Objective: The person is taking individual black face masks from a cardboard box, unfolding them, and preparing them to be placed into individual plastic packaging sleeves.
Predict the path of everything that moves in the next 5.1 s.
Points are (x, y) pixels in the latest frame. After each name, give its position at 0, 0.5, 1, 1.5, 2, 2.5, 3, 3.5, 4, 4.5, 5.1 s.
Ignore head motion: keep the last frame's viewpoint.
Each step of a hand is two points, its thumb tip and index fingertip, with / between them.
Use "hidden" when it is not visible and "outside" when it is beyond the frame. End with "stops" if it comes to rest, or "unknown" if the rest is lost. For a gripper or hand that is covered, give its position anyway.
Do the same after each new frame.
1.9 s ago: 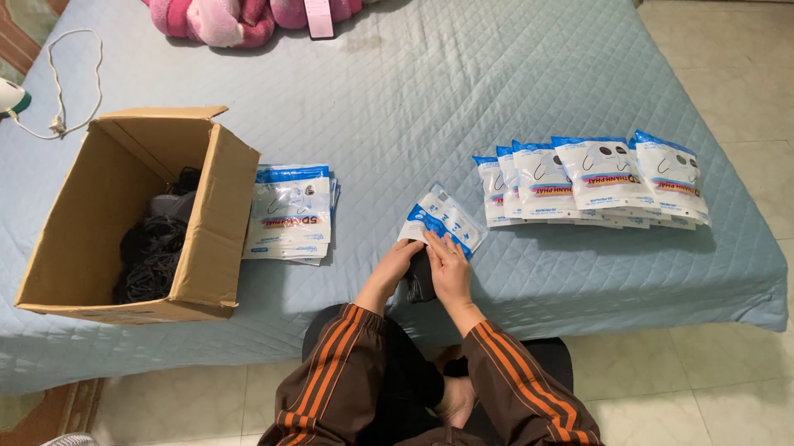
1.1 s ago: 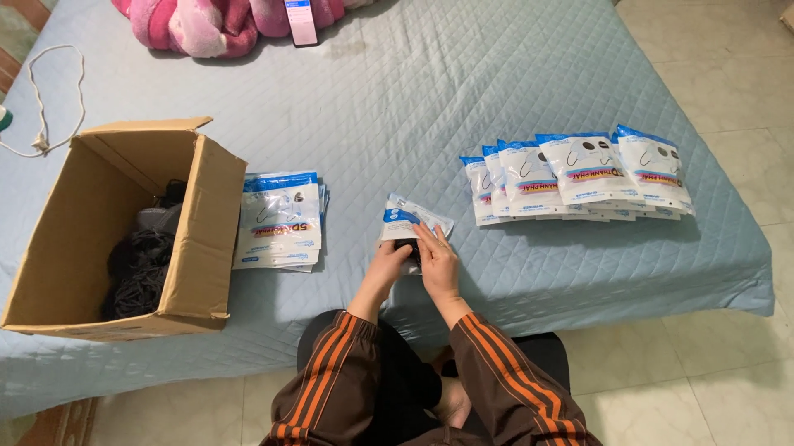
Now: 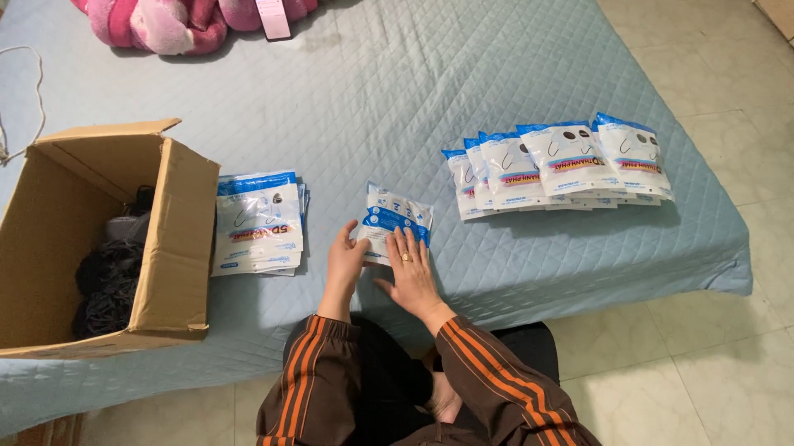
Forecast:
white and blue plastic mask pouch: (396, 224) (482, 177) (607, 157) (610, 187) stops
thick bundle of black masks: (143, 201) (143, 201) (143, 201) (143, 201) (143, 201) (143, 201) (160, 206) (99, 187) (98, 253) (371, 362) outside
left hand: (370, 242)/(356, 223) (376, 241)/(373, 233) (379, 244)/(379, 236) (377, 250)/(381, 239) (117, 230)/(134, 209) (176, 218)/(159, 223) (201, 231)/(181, 229) (106, 192)/(93, 195) (111, 230)/(85, 215) (349, 372)/(337, 339) (385, 420)/(376, 360)
right hand: (374, 279)/(387, 235) (515, 176)/(512, 182) (622, 169)/(624, 175) (458, 238)/(458, 226) (340, 263)/(338, 240) (343, 265)/(339, 242) (341, 266)/(337, 241) (345, 265)/(343, 240) (381, 271)/(375, 255) (388, 326)/(384, 278) (407, 429)/(395, 398)

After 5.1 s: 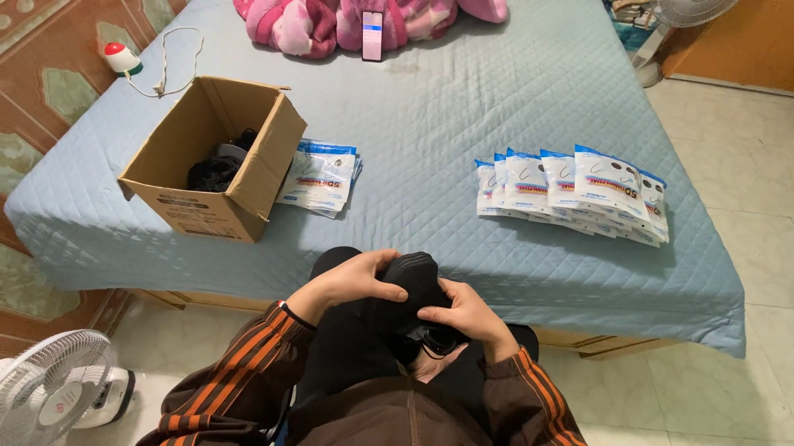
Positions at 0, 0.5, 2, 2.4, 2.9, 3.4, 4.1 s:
thick bundle of black masks: (409, 291) (418, 281) (451, 211) stops
black face mask: hidden hidden hidden hidden (442, 172) (414, 185) (413, 159)
left hand: (406, 297)/(406, 268) (412, 280)/(413, 260) (432, 206)/(428, 191) (432, 211)/(428, 193) (421, 197)/(422, 191) (392, 207)/(393, 204) (421, 191)/(420, 186)
right hand: (418, 317)/(414, 296) (449, 293)/(444, 277) (467, 208)/(448, 211) (463, 209)/(444, 212) (457, 203)/(441, 204) (464, 204)/(449, 205) (453, 217)/(446, 212)

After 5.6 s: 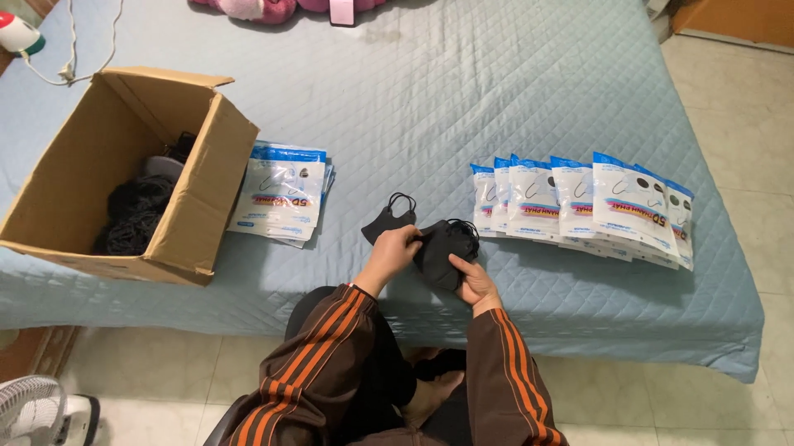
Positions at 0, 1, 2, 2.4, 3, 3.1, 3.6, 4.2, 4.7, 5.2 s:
thick bundle of black masks: (448, 255) (453, 248) (432, 259) (444, 255) (445, 255) (444, 255) (456, 255) (460, 253) (458, 254) (444, 254)
black face mask: (438, 249) (387, 237) (385, 241) (385, 241) (385, 241) (385, 241) (385, 241) (385, 241) hidden hidden
black face mask: hidden hidden hidden hidden (436, 249) (434, 249) (398, 220) (397, 222) (388, 239) (396, 234)
left hand: (418, 245)/(418, 238) (365, 238)/(366, 229) (384, 261)/(376, 209) (409, 233)/(400, 215) (413, 244)/(415, 238) (412, 245)/(415, 239) (374, 218)/(378, 210) (370, 227)/(376, 217) (357, 237)/(363, 227) (385, 257)/(372, 211)

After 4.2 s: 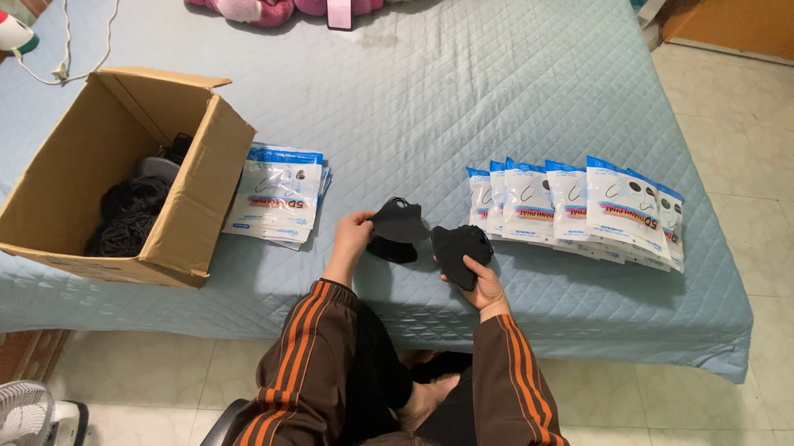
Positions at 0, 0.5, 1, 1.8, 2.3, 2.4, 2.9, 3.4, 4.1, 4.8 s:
thick bundle of black masks: (460, 254) (458, 256) (443, 255) (451, 252) (454, 256) (453, 256) (450, 255) (451, 255) (454, 253) (463, 246)
black face mask: (399, 222) (391, 238) (399, 234) (399, 234) (399, 234) (399, 234) (399, 234) (399, 234) (399, 234) hidden
black face mask: hidden hidden hidden hidden hidden hidden hidden hidden (451, 241) (403, 237)
left hand: (370, 227)/(376, 217) (357, 236)/(363, 226) (385, 257)/(373, 211) (397, 256)/(382, 216) (425, 253)/(427, 229) (424, 254)/(427, 230) (421, 254)/(427, 231) (420, 253)/(428, 231) (415, 240)/(418, 236) (372, 236)/(376, 232)

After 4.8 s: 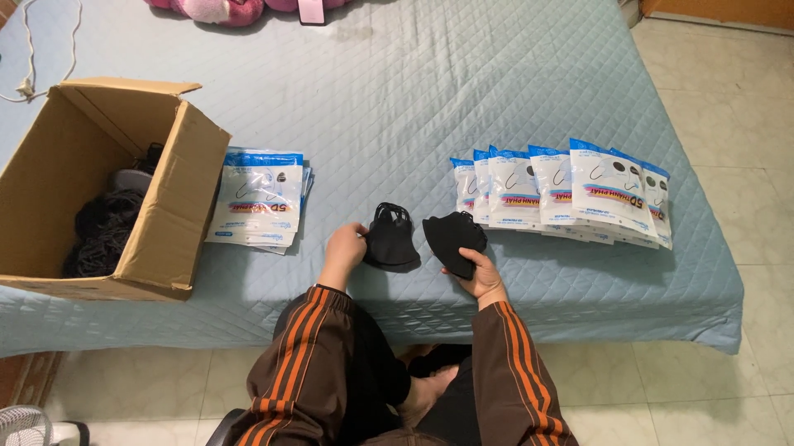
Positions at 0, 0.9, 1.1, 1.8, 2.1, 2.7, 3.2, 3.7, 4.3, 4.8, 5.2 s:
thick bundle of black masks: (454, 243) (446, 248) (444, 249) (435, 253) (443, 250) (441, 251) (458, 244) (455, 247) (445, 250) stops
black face mask: hidden hidden hidden hidden hidden (434, 248) (398, 225) (393, 243) stops
left hand: (362, 239)/(366, 234) (398, 277)/(385, 213) (397, 277)/(385, 212) (396, 269)/(385, 210) (392, 245)/(389, 210) (403, 246)/(406, 237) (368, 232)/(371, 223) (364, 244)/(366, 237) (394, 272)/(381, 216) (393, 270)/(379, 214) (406, 236)/(397, 208)
right hand: (459, 248)/(452, 231) (454, 255)/(447, 238) (452, 254)/(444, 238) (450, 259)/(444, 240) (450, 259)/(444, 238) (449, 261)/(445, 240) (459, 246)/(452, 233) (457, 248)/(448, 235) (455, 254)/(447, 239) stops

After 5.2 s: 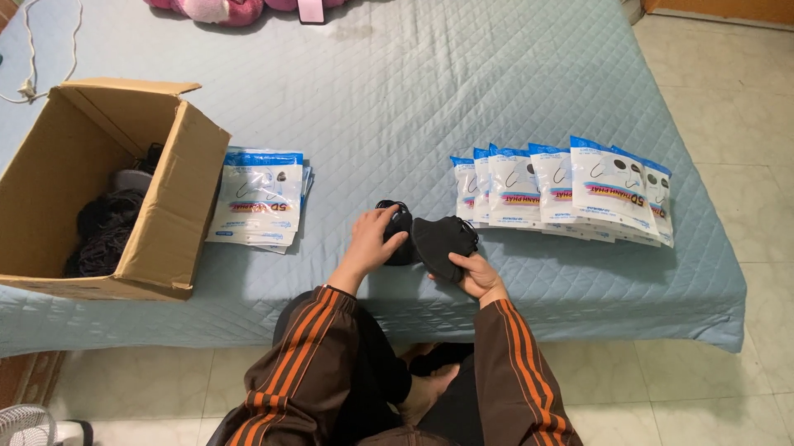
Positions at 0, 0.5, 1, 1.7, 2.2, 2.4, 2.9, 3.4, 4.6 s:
thick bundle of black masks: (443, 247) (442, 249) (448, 252) (454, 244) (448, 231) (449, 228) (466, 238) (467, 239) (435, 250)
black face mask: hidden hidden (414, 215) (407, 216) (438, 261) (438, 258) (391, 217) (395, 231) (394, 238)
left hand: (406, 234)/(397, 206) (414, 247)/(413, 224) (382, 211)/(382, 205) (375, 208)/(374, 203) (407, 241)/(407, 236) (406, 236)/(407, 232) (362, 217)/(360, 211) (368, 234)/(365, 230) (391, 268)/(381, 207)
right hand: (451, 256)/(444, 235) (448, 260)/(441, 240) (450, 258)/(441, 240) (459, 250)/(450, 240) (452, 259)/(450, 240) (447, 261)/(449, 240) (457, 253)/(465, 234) (460, 253)/(466, 240) (440, 265)/(441, 244)

